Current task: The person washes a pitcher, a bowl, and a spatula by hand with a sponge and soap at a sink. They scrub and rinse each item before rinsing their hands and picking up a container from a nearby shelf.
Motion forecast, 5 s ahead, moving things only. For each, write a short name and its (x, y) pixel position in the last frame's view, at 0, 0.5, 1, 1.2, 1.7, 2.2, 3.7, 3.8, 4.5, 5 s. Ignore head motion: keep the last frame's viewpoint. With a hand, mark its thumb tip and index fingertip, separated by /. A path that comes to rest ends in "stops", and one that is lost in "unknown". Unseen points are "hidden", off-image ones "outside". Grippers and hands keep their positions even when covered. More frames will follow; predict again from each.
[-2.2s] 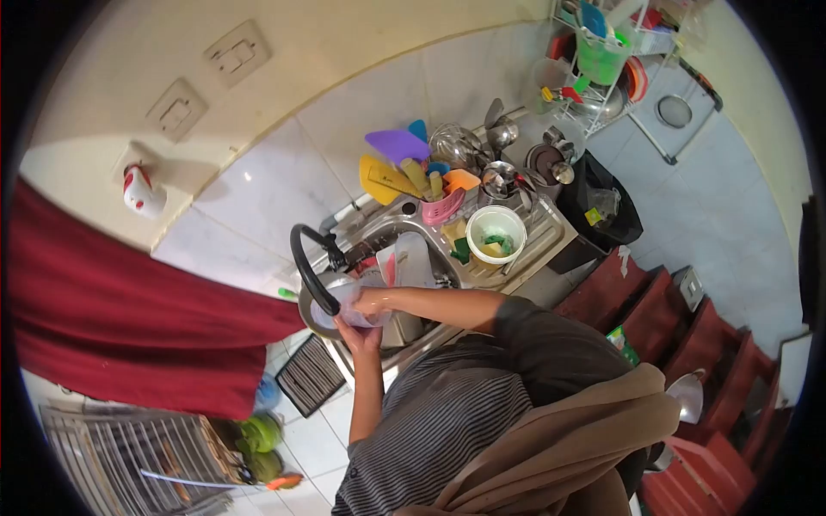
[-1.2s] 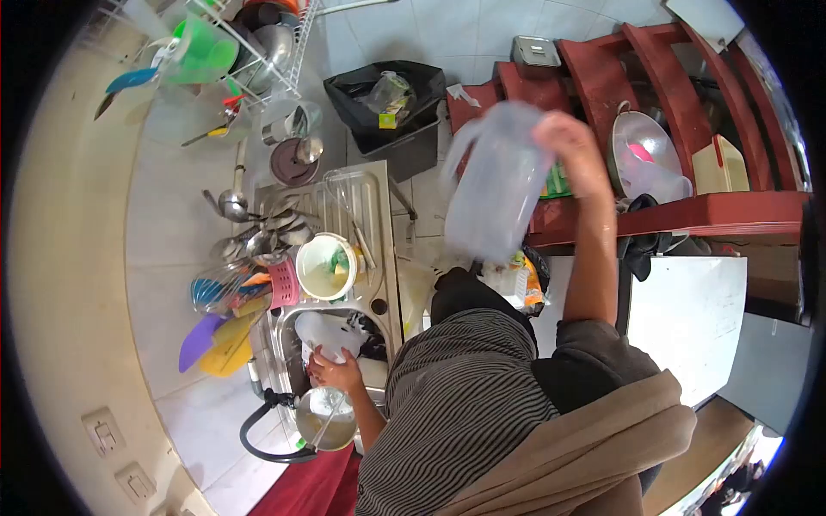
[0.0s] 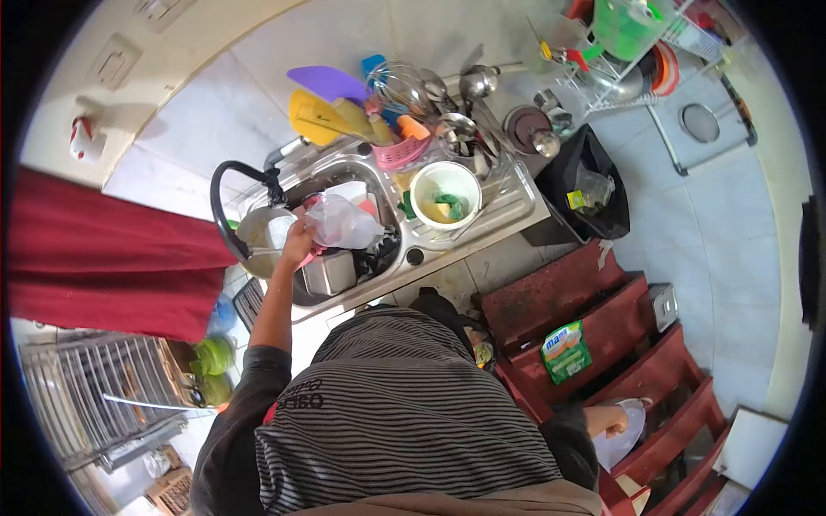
clear plastic pitcher with label: (342, 222) (312, 233) (320, 237) (321, 234) (302, 242) (280, 247) (319, 224) (323, 225) (315, 226) (304, 249)
left hand: (315, 227)/(320, 222) (276, 259)/(279, 260) (280, 267)/(286, 270) (265, 257)/(287, 243) (257, 246)/(266, 250) (248, 246)/(229, 276) (248, 241)/(278, 216) (254, 232)/(285, 212) (262, 248)/(272, 251) (241, 261)/(244, 272)
right hand: (634, 411)/(634, 412) (423, 243)/(420, 224) (311, 226)/(319, 217) (317, 221)/(320, 218) (305, 234)/(307, 218) (297, 229)/(298, 227) (320, 276)/(295, 258) (314, 275)/(299, 230) (310, 261)/(302, 209) (272, 269)/(275, 260)

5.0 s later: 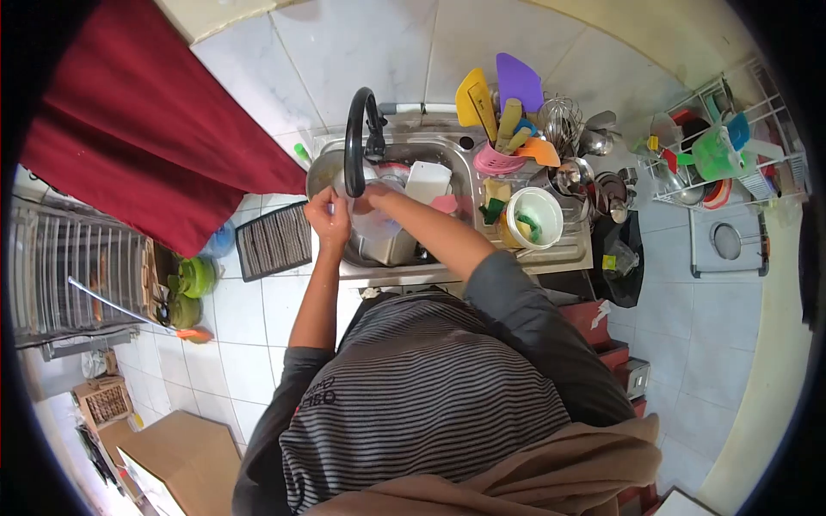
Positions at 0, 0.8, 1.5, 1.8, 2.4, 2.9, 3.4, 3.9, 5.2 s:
clear plastic pitcher with label: (372, 209) (371, 190) (379, 183) (379, 191) (403, 188) (372, 183) (366, 185) (384, 186) (597, 341)
pink spatula: (439, 205) (439, 205) (439, 205) (439, 205) (439, 205) (439, 205) (439, 205) hidden (461, 208)
left hand: (338, 195)/(335, 207) (330, 180)/(326, 189) (301, 182)/(306, 176) (295, 188)/(300, 183) (379, 196)/(366, 176) (329, 185)/(352, 175) (331, 185)/(365, 173) (359, 188)/(371, 184) (411, 209)/(413, 193)
right hand: (345, 216)/(349, 208) (336, 211)/(337, 207) (379, 219)/(386, 212) (386, 220)/(393, 216) (434, 184)/(427, 185) (368, 211)/(365, 202) (338, 200)/(332, 194) (407, 185)/(396, 189) (615, 344)/(617, 342)

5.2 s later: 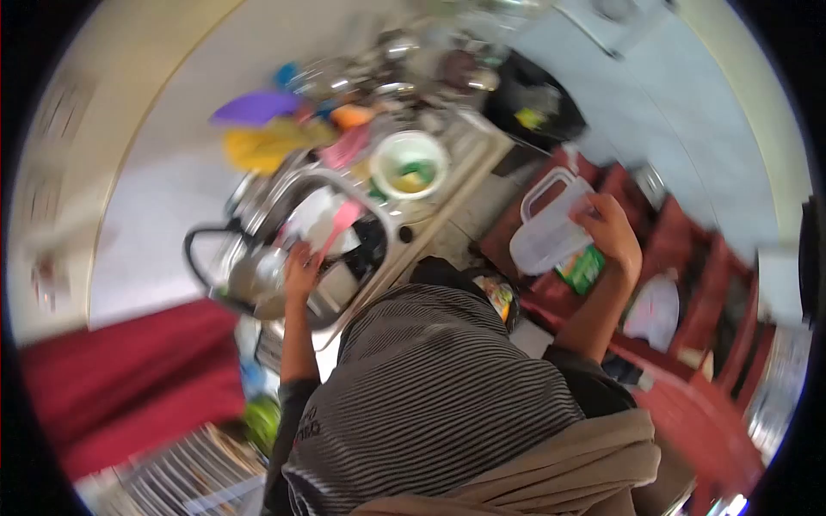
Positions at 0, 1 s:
clear plastic pitcher with label: (555, 227) (663, 318)
pink spatula: (336, 231) (357, 237)
left hand: (316, 256)/(306, 243) (324, 297)/(335, 265)
right hand: (577, 216)/(578, 210) (653, 302)/(654, 306)

